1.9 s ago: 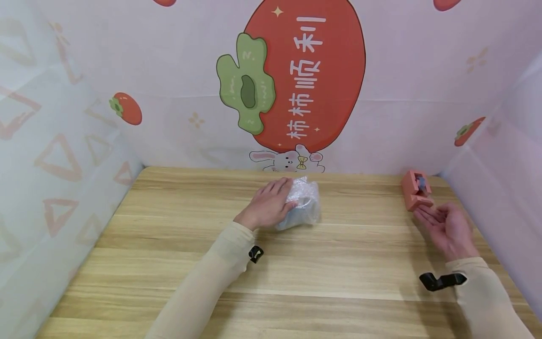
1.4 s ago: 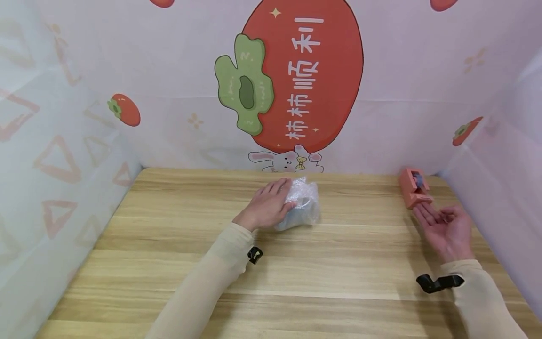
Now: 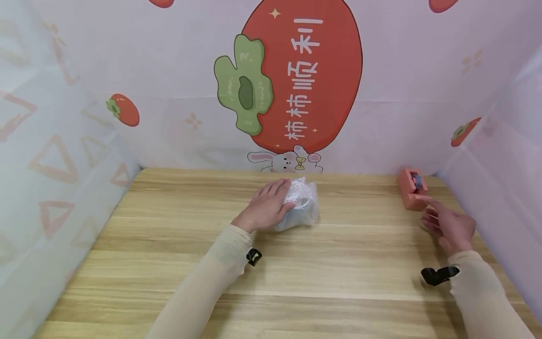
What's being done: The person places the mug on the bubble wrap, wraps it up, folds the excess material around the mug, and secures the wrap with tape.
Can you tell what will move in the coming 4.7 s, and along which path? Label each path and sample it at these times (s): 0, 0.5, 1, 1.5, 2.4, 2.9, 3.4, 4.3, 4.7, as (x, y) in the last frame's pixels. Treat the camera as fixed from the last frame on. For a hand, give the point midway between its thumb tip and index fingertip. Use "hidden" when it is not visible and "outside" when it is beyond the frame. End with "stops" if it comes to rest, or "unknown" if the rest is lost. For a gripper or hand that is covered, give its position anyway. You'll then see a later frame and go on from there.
strip of clear tape: (420, 196) (421, 201) (421, 201) (421, 203) (395, 209) (363, 197) (339, 190) (301, 183) (299, 185)
right hand: (427, 203) (422, 202) (426, 205) (427, 208) (398, 214) (366, 204) (338, 197) (297, 188) (297, 190)

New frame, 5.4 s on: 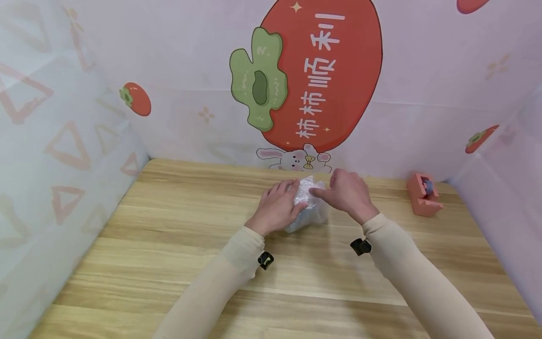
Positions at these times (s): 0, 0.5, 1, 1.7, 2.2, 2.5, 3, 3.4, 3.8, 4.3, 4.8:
right hand: (319, 193) (323, 194) (324, 199) (324, 199) (324, 200) (323, 202) (324, 208) (326, 209) (319, 193) (313, 195) (310, 193)

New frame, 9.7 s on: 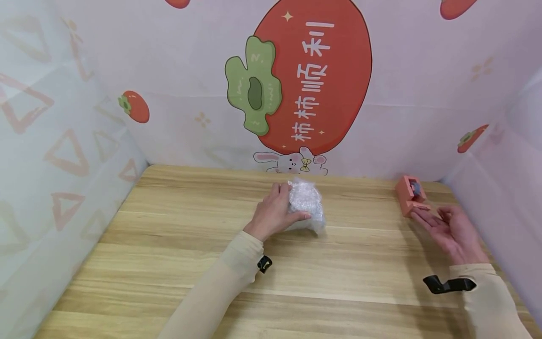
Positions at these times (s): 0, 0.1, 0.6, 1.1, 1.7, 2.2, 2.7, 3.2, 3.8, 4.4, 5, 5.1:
strip of clear tape: hidden hidden (423, 208) (422, 211) (418, 205) (420, 207) (419, 209) (419, 210) (417, 214) (406, 213) (376, 203) (374, 203)
right hand: (436, 209) (436, 209) (439, 219) (419, 217) (419, 209) (422, 210) (420, 209) (418, 208) (420, 219) (409, 218) (379, 209) (376, 209)

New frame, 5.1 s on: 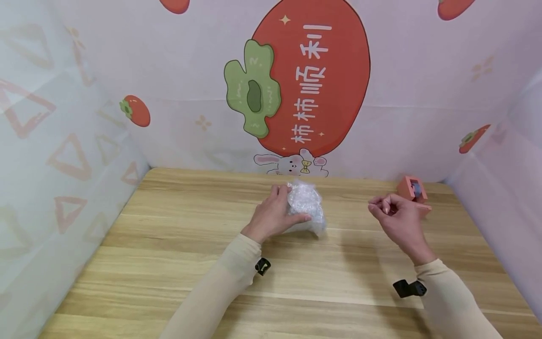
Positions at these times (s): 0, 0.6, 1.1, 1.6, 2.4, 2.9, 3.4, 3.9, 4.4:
strip of clear tape: (373, 204) (355, 203) (338, 196) (326, 195) (289, 184) (288, 186) (289, 186) stops
right hand: (376, 211) (358, 209) (343, 200) (329, 203) (287, 190) (286, 190) (283, 186) (292, 187) (296, 191)

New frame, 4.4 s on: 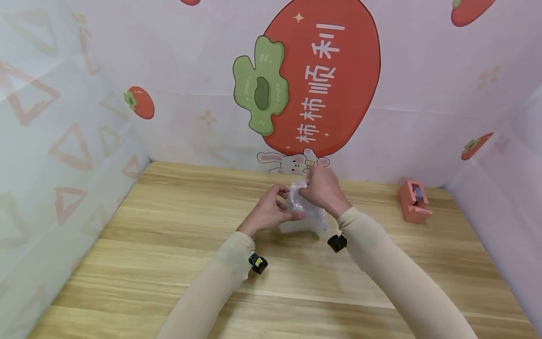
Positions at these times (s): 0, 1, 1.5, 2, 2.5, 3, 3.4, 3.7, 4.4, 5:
strip of clear tape: (298, 187) (307, 193) (309, 194) (315, 193) (317, 197) (320, 199) hidden hidden hidden hidden
right hand: (301, 191) (308, 197) (311, 199) (315, 199) (316, 203) (318, 203) (318, 204) stops

